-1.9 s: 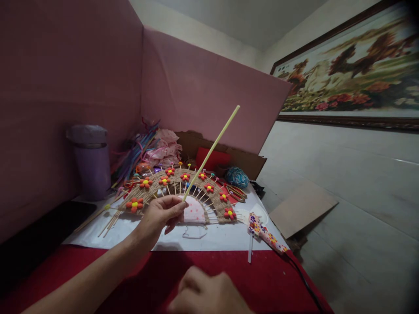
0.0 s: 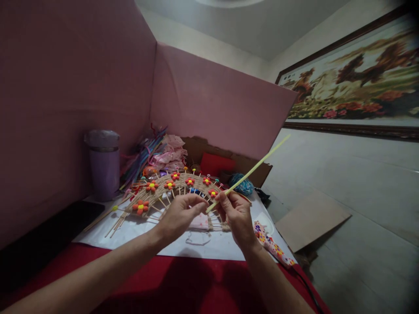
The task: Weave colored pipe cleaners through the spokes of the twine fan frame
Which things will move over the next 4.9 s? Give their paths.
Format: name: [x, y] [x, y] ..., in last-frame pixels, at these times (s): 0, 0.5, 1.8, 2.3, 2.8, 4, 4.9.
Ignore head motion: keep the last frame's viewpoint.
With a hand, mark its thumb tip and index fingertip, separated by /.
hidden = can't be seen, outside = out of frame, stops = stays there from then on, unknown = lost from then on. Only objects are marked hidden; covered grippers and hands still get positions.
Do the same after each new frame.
light yellow pipe cleaner: [247, 174] [241, 182] [266, 214] [268, 213] [277, 233] [237, 209] [244, 265]
left hand: [208, 204]/[211, 207] [207, 229]/[208, 237] [207, 227]/[204, 235] [203, 225]/[204, 233] [194, 229]/[197, 237] [208, 224]/[203, 233] [204, 218]/[201, 227]
right hand: [221, 193]/[217, 199] [213, 211]/[210, 218] [208, 219]/[213, 222] [208, 218]/[212, 221] [201, 225]/[205, 230] [205, 221]/[206, 226] [203, 227]/[201, 230]

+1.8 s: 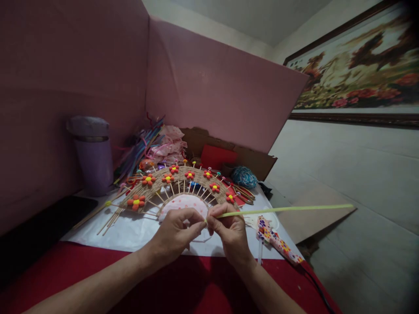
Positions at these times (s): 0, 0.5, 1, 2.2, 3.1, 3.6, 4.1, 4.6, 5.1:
light yellow pipe cleaner: [275, 210] [278, 210] [287, 231] [241, 205] [250, 268] [297, 259] [282, 236] [268, 263] [283, 216]
left hand: [208, 224]/[205, 233] [203, 223]/[205, 230] [194, 226]/[197, 234] [209, 222]/[203, 231] [204, 215]/[201, 225] [200, 220]/[203, 226] [202, 215]/[200, 225] [202, 216]/[202, 224] [204, 220]/[201, 230]
right hand: [208, 216]/[215, 219] [208, 214]/[214, 218] [201, 222]/[205, 227] [205, 218]/[206, 223] [203, 224]/[201, 228] [206, 216]/[207, 221] [204, 220]/[204, 226] [205, 219]/[206, 225] [205, 223]/[207, 229]

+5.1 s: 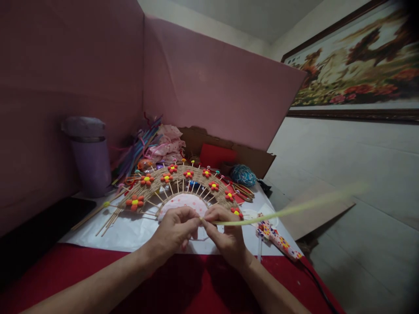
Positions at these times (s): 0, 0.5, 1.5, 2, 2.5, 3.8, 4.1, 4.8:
light yellow pipe cleaner: [282, 213] [248, 271] [233, 269] [276, 255] [241, 259] [260, 254] [264, 253] [230, 259]
left hand: [203, 219]/[200, 229] [203, 213]/[199, 224] [199, 210]/[194, 221] [203, 218]/[201, 227] [199, 207]/[193, 220] [203, 216]/[201, 226] [197, 223]/[199, 233] [202, 211]/[200, 225]
right hand: [204, 221]/[206, 227] [206, 219]/[202, 222] [201, 224]/[194, 224] [206, 217]/[205, 223] [200, 222]/[196, 223] [206, 216]/[205, 221] [204, 220]/[203, 226] [205, 220]/[199, 217]

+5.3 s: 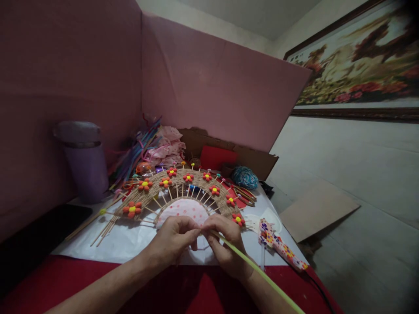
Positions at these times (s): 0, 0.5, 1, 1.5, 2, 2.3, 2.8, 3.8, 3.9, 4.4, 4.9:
light yellow pipe cleaner: [261, 272] [228, 278] [256, 268] [253, 272] [282, 242] [287, 244] [209, 271] [232, 287] [232, 286] [231, 291] [231, 285]
left hand: [205, 229]/[199, 240] [200, 218]/[194, 229] [201, 221]/[196, 230] [203, 222]/[201, 228] [205, 229]/[200, 238] [202, 221]/[198, 232] [195, 214]/[192, 224] [201, 222]/[194, 228] [202, 224]/[194, 228] [200, 221]/[195, 227] [199, 220]/[193, 227]
right hand: [206, 231]/[202, 235] [203, 234]/[196, 231] [206, 224]/[204, 232] [206, 229]/[203, 234] [206, 227]/[207, 233] [206, 228]/[205, 233] [203, 230]/[194, 226] [197, 227]/[199, 233] stops

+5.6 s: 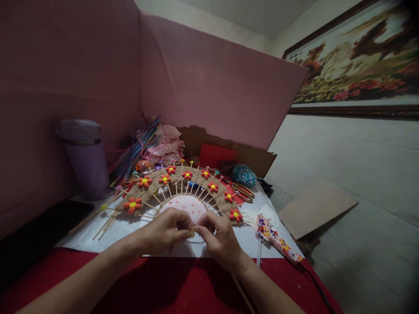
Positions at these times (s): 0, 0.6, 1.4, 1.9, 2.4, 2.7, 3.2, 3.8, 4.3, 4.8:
light yellow pipe cleaner: [239, 287] [224, 286] [226, 280] [221, 280] [233, 282] [233, 282] [240, 290] [228, 285] [231, 282] [231, 291]
left hand: [195, 234]/[190, 238] [199, 219]/[195, 222] [199, 219]/[195, 227] [197, 220]/[197, 227] [198, 219]/[195, 228] [197, 218]/[194, 224] [196, 222]/[193, 229] [199, 218]/[192, 227] [198, 221]/[197, 224] [198, 216]/[192, 221]

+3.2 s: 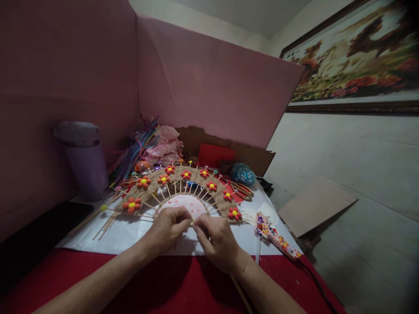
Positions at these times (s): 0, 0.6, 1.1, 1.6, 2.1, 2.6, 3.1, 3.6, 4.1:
light yellow pipe cleaner: [238, 286] [226, 281] [229, 279] [229, 287] hidden hidden hidden [233, 279] [237, 290]
left hand: [194, 220]/[192, 227] [197, 216]/[190, 226] [196, 219]/[196, 223] [197, 214]/[190, 220] [189, 222]/[191, 231] [197, 219]/[190, 232] [195, 225]/[193, 238] [195, 213]/[189, 228] [195, 213]/[192, 225]
right hand: [197, 227]/[195, 233] [196, 219]/[199, 229] [194, 222]/[200, 231] [193, 222]/[192, 231] [197, 225]/[195, 233] [198, 223]/[200, 232] [199, 225]/[202, 234] [197, 218]/[200, 227] [199, 224]/[197, 233]

